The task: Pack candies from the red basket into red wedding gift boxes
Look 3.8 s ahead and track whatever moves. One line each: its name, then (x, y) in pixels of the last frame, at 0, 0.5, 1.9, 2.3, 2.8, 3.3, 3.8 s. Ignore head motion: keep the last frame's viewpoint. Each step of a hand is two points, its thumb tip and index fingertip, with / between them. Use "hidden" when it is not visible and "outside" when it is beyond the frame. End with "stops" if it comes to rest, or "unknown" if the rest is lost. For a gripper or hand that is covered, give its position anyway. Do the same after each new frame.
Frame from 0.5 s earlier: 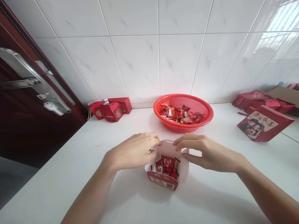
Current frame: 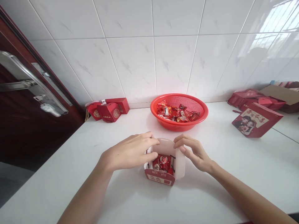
red gift box with white 歡喜 lettering and cord handles: (163, 166) (163, 163) (164, 178) (164, 176) (162, 174) stops
left hand: (156, 152)/(160, 149) (159, 166)/(162, 146) (148, 183)/(157, 187) (146, 181)/(152, 186) (157, 181)/(157, 182) (162, 178)/(164, 177) (146, 176)/(149, 184)
right hand: (179, 146)/(175, 151) (181, 143)/(174, 146) (183, 165)/(180, 166) (182, 166)/(178, 166) stops

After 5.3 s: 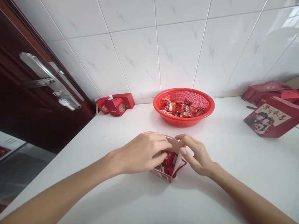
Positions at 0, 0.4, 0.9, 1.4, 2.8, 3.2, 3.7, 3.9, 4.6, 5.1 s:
red gift box with white 歡喜 lettering and cord handles: (167, 162) (164, 161) (163, 159) (162, 159) (164, 160) (164, 160) (164, 160) (164, 160) (163, 160) (161, 158)
left hand: (166, 152)/(171, 155) (159, 146)/(165, 147) (158, 148)/(164, 142) (155, 149)/(156, 142) (157, 151)/(164, 147) (158, 152)/(164, 147) (158, 151)/(163, 146) (157, 151)/(161, 144) (159, 152)/(158, 146) (157, 150)/(154, 145)
right hand: (181, 147)/(181, 152) (179, 146)/(169, 138) (170, 152)/(169, 133) (169, 153)/(165, 141) (168, 153)/(166, 144) (168, 153)/(166, 144) (168, 153)/(166, 144) (168, 152)/(167, 144) (167, 153)/(168, 144) (180, 142)/(179, 135)

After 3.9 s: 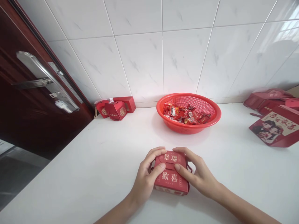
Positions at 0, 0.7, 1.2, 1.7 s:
left hand: (164, 162)/(167, 153) (166, 163)/(162, 155) stops
right hand: (175, 164)/(173, 153) (175, 164)/(174, 153) (191, 153)/(188, 145) (200, 150)/(199, 144)

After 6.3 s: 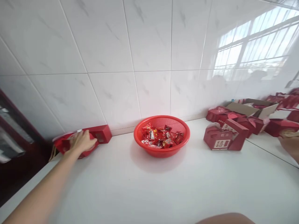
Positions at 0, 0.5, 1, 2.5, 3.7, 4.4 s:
red gift box with gold round emblem and white interior: (87, 147) (101, 155) (116, 163) (155, 194) (157, 193) (160, 196)

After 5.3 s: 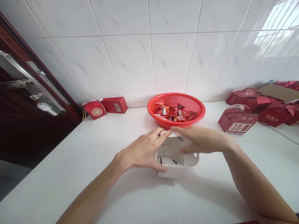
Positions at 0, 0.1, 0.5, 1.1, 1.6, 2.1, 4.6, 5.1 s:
red gift box with gold round emblem and white interior: (172, 154) (171, 149) (172, 145) (169, 141) (170, 140) (170, 140) (188, 134) (179, 151)
left hand: (166, 170)/(174, 132) (166, 164)/(172, 130) (169, 150)/(166, 117) (163, 126)/(166, 119) (162, 123)/(168, 118) (161, 122)/(168, 119) (176, 146)/(177, 127) (173, 145)/(177, 147)
right hand: (180, 151)/(171, 136) (179, 140)/(170, 130) (183, 130)/(170, 119) (184, 126)/(172, 113) (183, 127)/(172, 113) (183, 127)/(171, 113) (180, 114)/(171, 114) (178, 132)/(172, 124)

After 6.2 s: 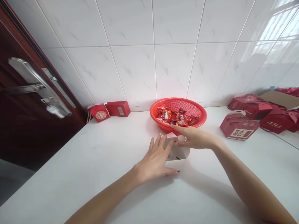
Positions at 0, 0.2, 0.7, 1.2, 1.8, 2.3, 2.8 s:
left hand: (179, 175)/(176, 142) (178, 172)/(175, 142) (177, 166)/(173, 139) (175, 168)/(174, 142) (177, 169)/(175, 144) (177, 150)/(174, 135) (172, 113)/(171, 114)
right hand: (176, 141)/(170, 128) (185, 122)/(182, 117) (175, 119)/(175, 110) (174, 129)/(171, 121) (168, 114)/(167, 114) (172, 104)/(171, 107) (180, 106)/(181, 106)

